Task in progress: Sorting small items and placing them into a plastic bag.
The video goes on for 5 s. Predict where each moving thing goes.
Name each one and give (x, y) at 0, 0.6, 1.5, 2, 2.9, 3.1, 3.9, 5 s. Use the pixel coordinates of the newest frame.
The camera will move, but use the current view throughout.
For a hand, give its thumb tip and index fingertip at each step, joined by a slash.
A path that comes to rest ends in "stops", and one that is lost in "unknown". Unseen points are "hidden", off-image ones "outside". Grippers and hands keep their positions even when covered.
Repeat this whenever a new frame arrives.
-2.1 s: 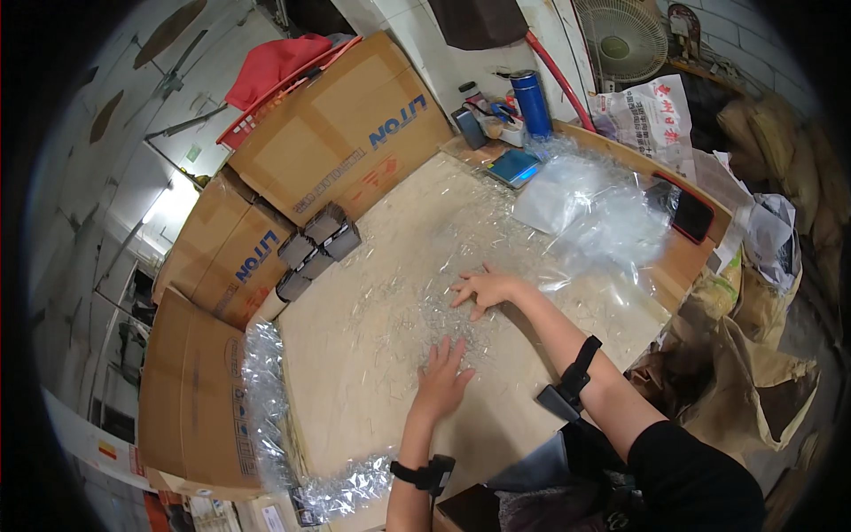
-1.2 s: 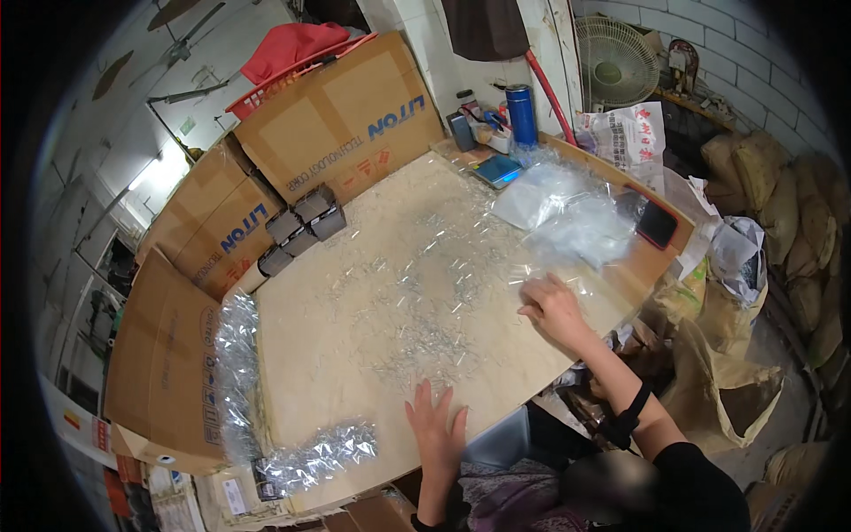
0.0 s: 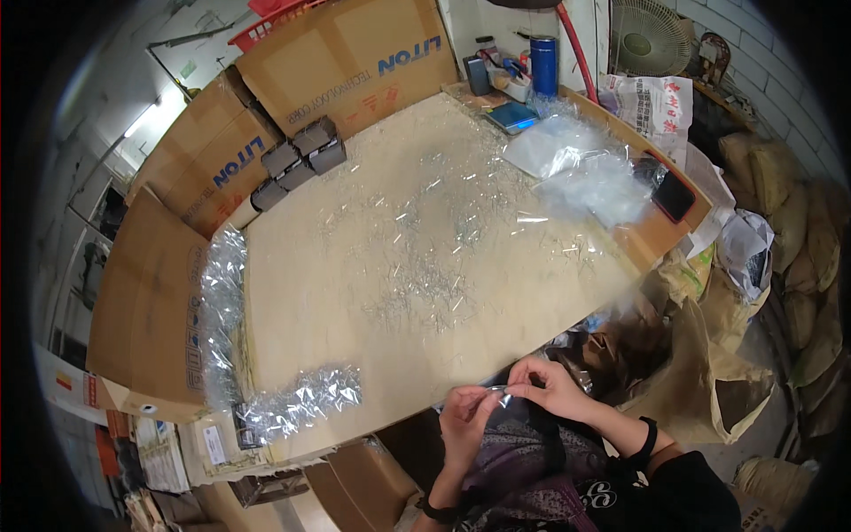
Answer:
small clear plastic bag: (499, 395) (504, 421) (513, 442) stops
bunch of thin metal pins: (428, 295) (428, 295) (428, 295) (450, 314) (484, 360) (484, 369) (513, 426) hidden
left hand: (489, 396)/(484, 390) (495, 433)/(496, 423) (504, 442)/(503, 436) (506, 436)/(503, 430) (510, 440)/(506, 435) (508, 442)/(506, 436) (512, 448)/(511, 442) (507, 439)/(507, 434)
right hand: (508, 396)/(506, 376) (514, 411)/(513, 412) (504, 389)/(507, 372) (467, 345)/(453, 318) (488, 416)/(474, 373) (492, 417)/(477, 376) (533, 427)/(527, 414) (466, 426)/(447, 380)

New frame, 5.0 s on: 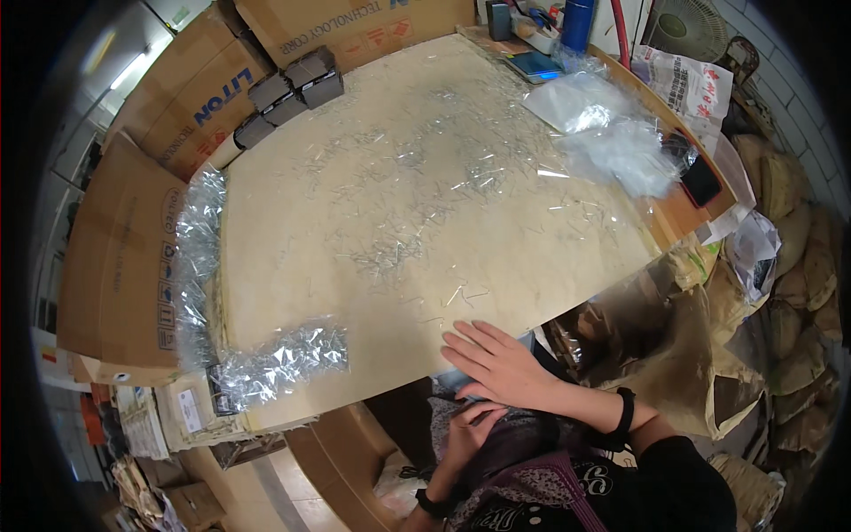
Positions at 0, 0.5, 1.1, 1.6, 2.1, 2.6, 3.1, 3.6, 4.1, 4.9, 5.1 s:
small clear plastic bag: (511, 412) (518, 416) (515, 408) (516, 426) (481, 385) (423, 357) (342, 342) (328, 336) (346, 337) stops
small clear plastic bag: hidden hidden hidden hidden hidden hidden (557, 184) (584, 177) (496, 352) (515, 421) (514, 412)
bunch of thin metal pins: hidden (515, 410) (514, 403) (516, 425) (481, 386) (422, 359) (341, 344) (328, 336) hidden hidden hidden
bunch of thin metal pins: (392, 253) (392, 253) (392, 253) (392, 253) (392, 253) (388, 257) (459, 239) (452, 248) stops
left hand: (501, 413)/(501, 407) (502, 416)/(504, 411) (501, 414)/(501, 410) (510, 439)/(513, 423) (494, 394)/(494, 364) (423, 362)/(431, 348) (353, 339)/(337, 335) (327, 337)/(291, 339) (491, 358)/(477, 331) (495, 397)/(495, 391) (499, 404)/(498, 399)
right hand: (462, 400)/(444, 349) (525, 420)/(517, 400) (524, 407)/(517, 385) (528, 424)/(521, 417) (500, 396)/(478, 384) (431, 293)/(420, 277) (497, 239)/(484, 218) (595, 190)/(589, 183) (523, 363)/(506, 352) (515, 396)/(509, 391) (519, 395)/(509, 391)

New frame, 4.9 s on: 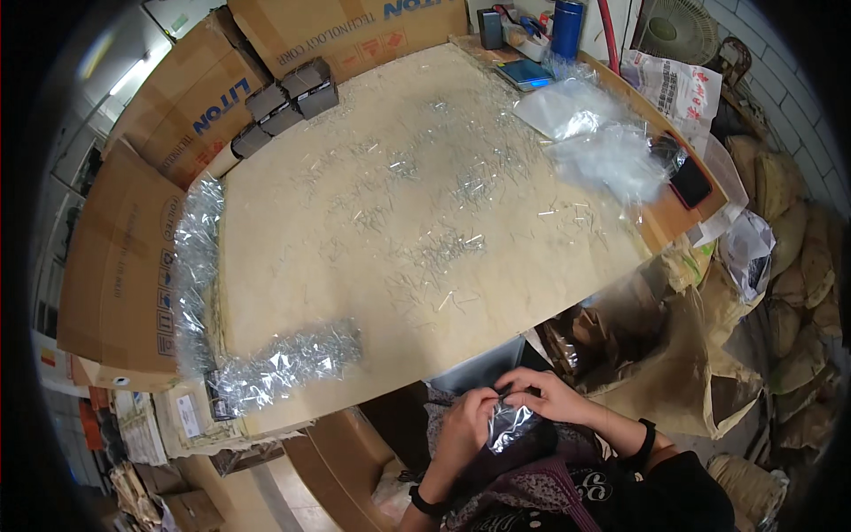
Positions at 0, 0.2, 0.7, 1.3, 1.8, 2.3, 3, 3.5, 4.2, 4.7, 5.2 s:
small clear plastic bag: (509, 423) (508, 415) (505, 411) (511, 417) (512, 417) (512, 418) (516, 411) (515, 406) (512, 405) stops
bunch of thin metal pins: (447, 253) (447, 253) (447, 253) (440, 262) (448, 290) (453, 343) (515, 408) stops
left hand: (489, 400)/(490, 395) (495, 407)/(493, 403) (491, 421)/(486, 420) (504, 415)/(500, 408) unknown
right hand: (510, 399)/(504, 394) (514, 398)/(504, 395) (518, 412)/(527, 402) (413, 290)/(408, 243) (485, 269)/(455, 256) (434, 365)/(421, 326) (535, 316)/(514, 300) (542, 261)/(522, 224) (485, 350)/(441, 345) (417, 385)/(394, 333) (518, 393)/(506, 386)

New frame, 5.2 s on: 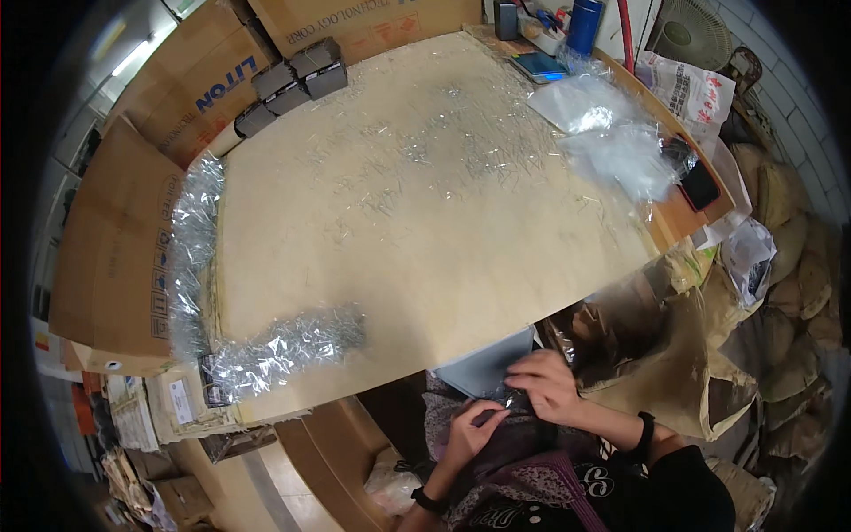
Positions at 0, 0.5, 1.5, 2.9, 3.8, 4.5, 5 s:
small clear plastic bag: (512, 402) (511, 406) (511, 404) (508, 327) (461, 315) (473, 300) (352, 313)
bunch of thin metal pins: (512, 399) (509, 402) (510, 399) (506, 336) (459, 318) (470, 304) (348, 315)
bunch of thin metal pins: hidden hidden (492, 156) (492, 156) (492, 156) (492, 156) (473, 171)
left hand: (504, 414)/(500, 409) (504, 416)/(502, 411) (505, 413)/(503, 409) (464, 377)/(447, 342) (470, 324)/(446, 288) (457, 312)/(425, 278) (355, 322)/(326, 311)
right hand: (522, 386)/(511, 378) (520, 409)/(518, 392) (519, 396)/(518, 386) (512, 315)/(518, 310) (458, 299)/(459, 293) (467, 285)/(471, 280) (456, 194)/(454, 163)

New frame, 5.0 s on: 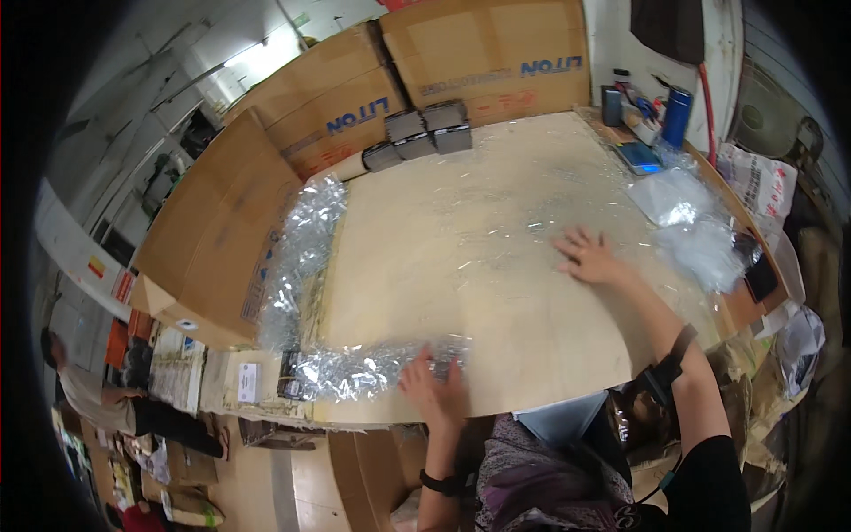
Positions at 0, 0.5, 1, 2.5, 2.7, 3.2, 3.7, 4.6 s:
small clear plastic bag: hidden (684, 282) (689, 283) (570, 450) (568, 474) (557, 464) (563, 461) (570, 453)
bunch of thin metal pins: (574, 250) (569, 292) (569, 292) (569, 292) (569, 292) (569, 292) (569, 292) (563, 358)
left hand: (453, 362)/(431, 346) (448, 365)/(438, 348) (503, 398)/(501, 382) (554, 445)/(557, 442) (552, 450)/(552, 452) (543, 464)/(539, 461) (555, 462)/(555, 454) (557, 456)/(557, 450)
right hand: (558, 269)/(559, 240) (683, 298)/(680, 280) (679, 297)/(680, 290) (576, 447)/(572, 440) (576, 447)/(581, 458) (570, 458)/(581, 453) (589, 391)/(594, 379) (553, 392)/(561, 345)

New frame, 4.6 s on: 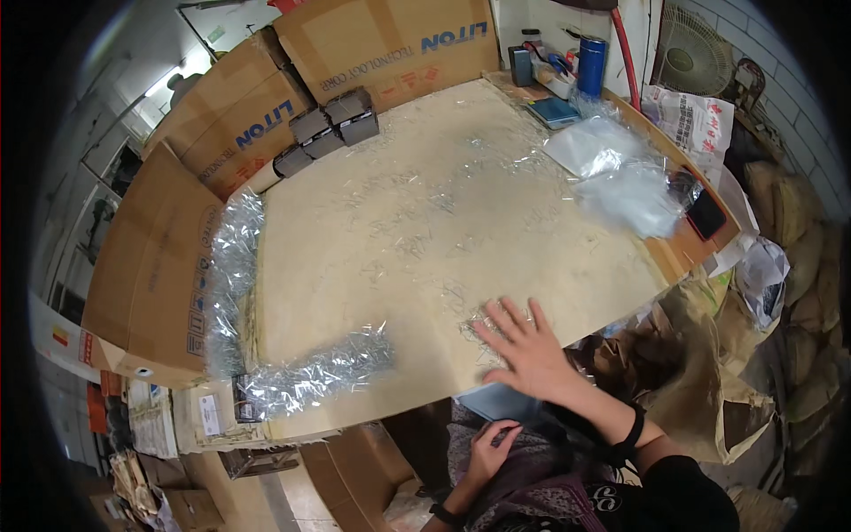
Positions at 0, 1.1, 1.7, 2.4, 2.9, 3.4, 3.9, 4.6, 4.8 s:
small clear plastic bag: (528, 426) (527, 434) (526, 429) (529, 446) (493, 403) (389, 357) (382, 350) stops
bunch of thin metal pins: (495, 332) (526, 432) (526, 427) (530, 448) (494, 407) (392, 360) (397, 360) hidden hidden
left hand: (517, 430)/(514, 425) (515, 442)/(512, 437) (515, 440)/(515, 435) (522, 459)/(523, 448) (505, 409)/(497, 381) (409, 358)/(378, 343) (405, 365)/(367, 352) (394, 361)/(366, 348) (394, 371)/(372, 358)
right hand: (488, 370)/(486, 321) (556, 398)/(544, 392) (543, 421)/(539, 404) (535, 452)/(524, 441) (522, 398)/(514, 392) (436, 313)/(423, 273) (331, 246)/(330, 224) (587, 236)/(585, 213) (623, 242)/(623, 226)

